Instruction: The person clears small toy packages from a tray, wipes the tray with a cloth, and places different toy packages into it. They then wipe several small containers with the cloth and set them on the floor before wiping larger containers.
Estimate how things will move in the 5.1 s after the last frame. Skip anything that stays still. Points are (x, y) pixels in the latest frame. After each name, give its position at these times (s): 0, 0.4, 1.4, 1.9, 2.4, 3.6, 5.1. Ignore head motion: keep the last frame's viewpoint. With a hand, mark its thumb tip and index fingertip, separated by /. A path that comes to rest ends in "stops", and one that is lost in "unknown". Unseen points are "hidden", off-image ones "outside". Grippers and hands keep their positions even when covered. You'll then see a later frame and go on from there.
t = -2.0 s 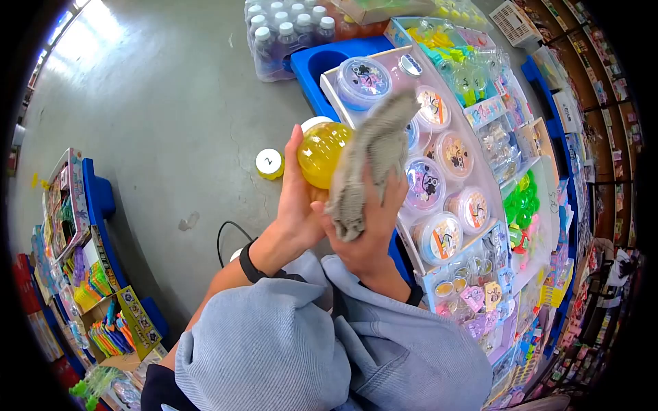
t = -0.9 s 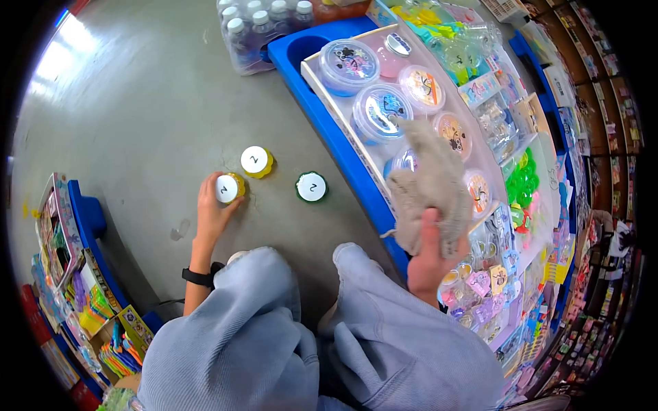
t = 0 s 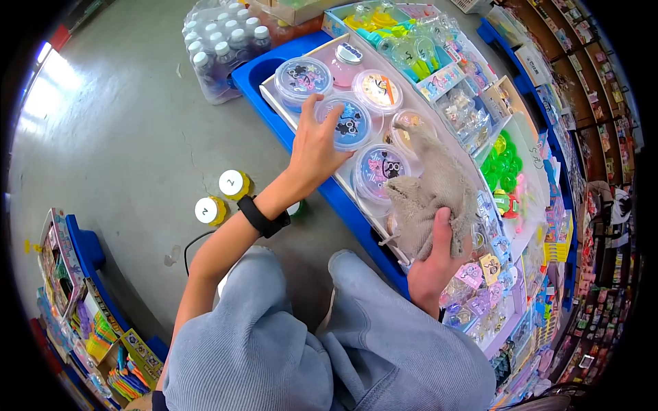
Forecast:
grey-beige cloth: (430, 195) (439, 168) (335, 160) (349, 188) (278, 211) (284, 201) (329, 205)
clear slime tub with blue cartoon lid: (342, 122) (328, 148) (268, 203) (258, 204) hidden (260, 171) (159, 221)
left hand: (349, 147)/(344, 103) (337, 179)/(291, 100) (307, 227)/(280, 188) (290, 231)/(236, 167) (293, 230)/(218, 197) (226, 157)/(260, 152) (282, 226)/(281, 190)
right hand: (435, 208)/(450, 187) (397, 216)/(447, 163) (321, 223)/(319, 185) (372, 206)/(359, 179) (282, 254)/(256, 215) (284, 227)/(272, 197) (333, 222)/(335, 208)

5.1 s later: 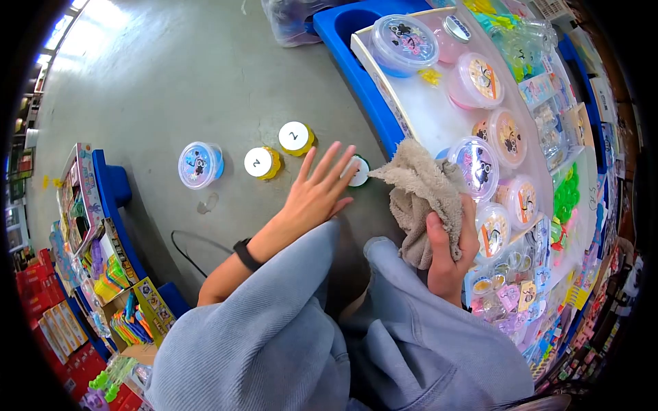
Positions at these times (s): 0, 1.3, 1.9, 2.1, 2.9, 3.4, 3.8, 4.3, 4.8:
grey-beige cloth: (424, 197) (445, 210) (424, 126) (384, 109) (343, 178) (347, 219) (395, 190) (370, 193) (380, 199)
clear blue slime tub with pink and black cartoon lid: (404, 45) (413, 44) (333, 128) (312, 156) (286, 164) (309, 185) (326, 193) (326, 176) (320, 183)
left hand: (346, 199)/(358, 159) (417, 73)/(423, 26) (384, 172)/(295, 37) (334, 176)/(279, 81) (307, 187)/(262, 115) (319, 204)/(291, 146) (338, 207)/(316, 157) (296, 144)/(333, 144) (291, 165)/(312, 143)
right hand: (425, 219)/(427, 202) (441, 231)/(448, 210) (373, 223)/(368, 167) (363, 179)/(353, 123) (332, 227)/(322, 186) (335, 262)/(326, 225) (381, 219)/(382, 186) (343, 242)/(340, 207) (365, 232)/(370, 196)

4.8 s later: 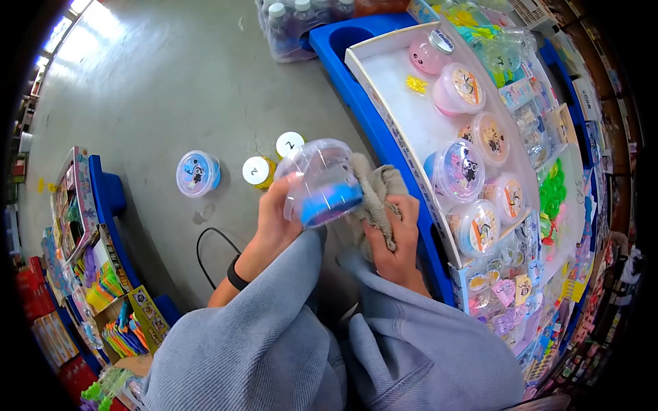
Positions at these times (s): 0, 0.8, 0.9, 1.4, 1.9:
grey-beige cloth: (376, 197) (381, 190) (376, 191) (351, 192) (368, 203)
clear blue slime tub with pink and black cartoon lid: (320, 184) (321, 209) (318, 212) (323, 239) (309, 216)
left hand: (293, 166)/(311, 148) (349, 224)/(287, 230) (343, 232)/(311, 239) (336, 261)/(317, 196) (331, 244)/(332, 226)
right hand: (363, 229)/(367, 195) (373, 228)/(363, 192) (365, 229)/(360, 193) (351, 239)/(330, 213) (380, 249)/(362, 236)

